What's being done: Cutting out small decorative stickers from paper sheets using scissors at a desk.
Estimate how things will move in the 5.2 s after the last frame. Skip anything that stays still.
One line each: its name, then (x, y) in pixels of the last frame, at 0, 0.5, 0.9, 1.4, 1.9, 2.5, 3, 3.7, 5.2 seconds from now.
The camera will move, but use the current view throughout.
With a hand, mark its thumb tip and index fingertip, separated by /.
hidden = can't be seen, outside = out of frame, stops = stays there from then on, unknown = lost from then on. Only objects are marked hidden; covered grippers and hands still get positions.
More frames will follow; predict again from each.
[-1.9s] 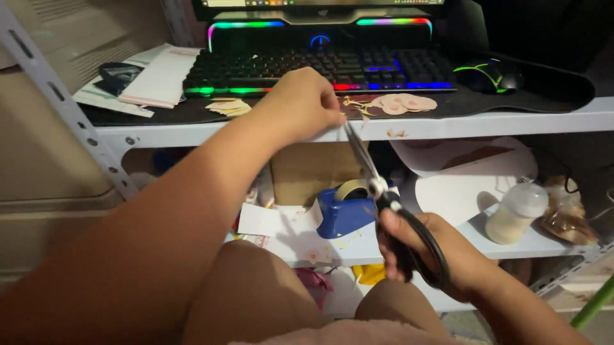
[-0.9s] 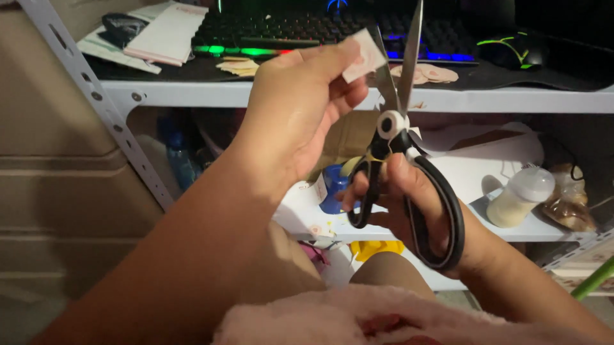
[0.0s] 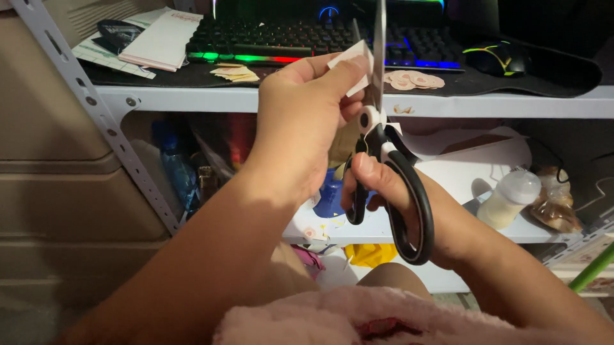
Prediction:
black and white scissors: (374, 130) (381, 138) (382, 144) (377, 137) (384, 138) (385, 139) (383, 138) (384, 139) (385, 147)
small pink paper sticker: (353, 67) (356, 83) (358, 85) (353, 78) (363, 78) (365, 77) (362, 75) (360, 75) (355, 82)
left hand: (363, 59)/(363, 66) (363, 76)/(359, 78) (366, 81)/(357, 83) (364, 73)/(354, 71) (371, 75)/(362, 72) (373, 71)/(361, 72) (370, 68)/(357, 71) (364, 65)/(361, 71) (364, 74)/(357, 95)
right hand: (360, 159)/(345, 209) (365, 169)/(350, 210) (386, 171)/(351, 207) (379, 159)/(350, 210) (392, 160)/(353, 214) (387, 167)/(354, 208) (395, 161)/(363, 208) (400, 159)/(369, 223) (410, 170)/(373, 224)

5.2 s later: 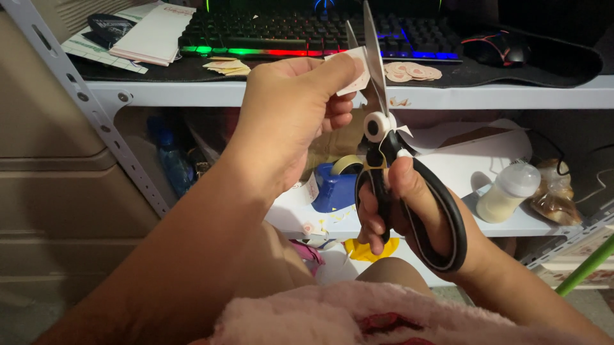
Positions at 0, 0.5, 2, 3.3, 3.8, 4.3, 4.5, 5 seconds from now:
small pink paper sticker: (349, 71) (353, 71) (352, 66) (342, 58) (343, 64) (341, 68) (339, 68) (337, 65)
left hand: (358, 63)/(352, 85) (363, 64)/(352, 91) (353, 59)/(347, 82) (345, 50)/(340, 67) (347, 60)/(338, 79) (348, 63)/(340, 80) (344, 61)/(339, 78) (343, 57)/(333, 78)
right hand: (405, 160)/(369, 216) (406, 163)/(367, 218) (412, 161)/(373, 222) (408, 171)/(374, 227) (412, 171)/(372, 227) (405, 171)/(377, 227) (405, 171)/(376, 228) (405, 171)/(373, 230)

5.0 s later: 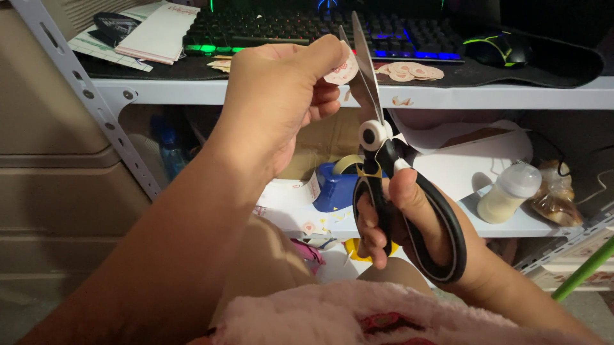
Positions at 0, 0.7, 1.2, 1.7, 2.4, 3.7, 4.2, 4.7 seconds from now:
small pink paper sticker: (340, 65) (337, 65) (343, 59) (341, 56) (334, 55) (331, 57) (327, 65) (326, 61)
left hand: (345, 58)/(336, 78) (345, 53)/(336, 74) (347, 62)/(342, 83) (341, 60)/(335, 79) (331, 57)/(326, 77) (332, 58)/(324, 81) (334, 62)/(331, 83) (334, 54)/(330, 79)
right hand: (407, 171)/(374, 230) (406, 174)/(378, 229) (407, 170)/(381, 226) (405, 169)/(382, 229) (399, 173)/(381, 234) (392, 177)/(383, 238) stops

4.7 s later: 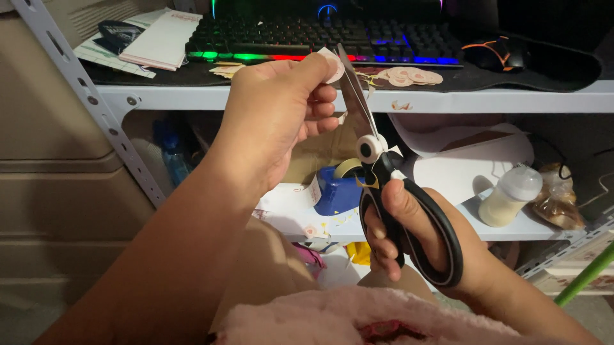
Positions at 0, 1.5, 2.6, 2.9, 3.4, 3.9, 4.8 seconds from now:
black and white scissors: (376, 160) (383, 180) (382, 189) (382, 190) (384, 189) (390, 189) (394, 189)
small pink paper sticker: (327, 66) (328, 84) (337, 111) (334, 107) stops
left hand: (336, 59)/(332, 83) (333, 79)/(327, 100) (339, 108)/(340, 123) (335, 107)/(337, 119) (332, 100)/(333, 117) (337, 107)/(331, 123) (332, 103)/(332, 117)
right hand: (392, 181)/(384, 242) (399, 203)/(388, 259) (396, 205)/(387, 264) (397, 207)/(389, 265) (398, 209)/(398, 267) (406, 208)/(402, 264) (411, 210)/(409, 262)

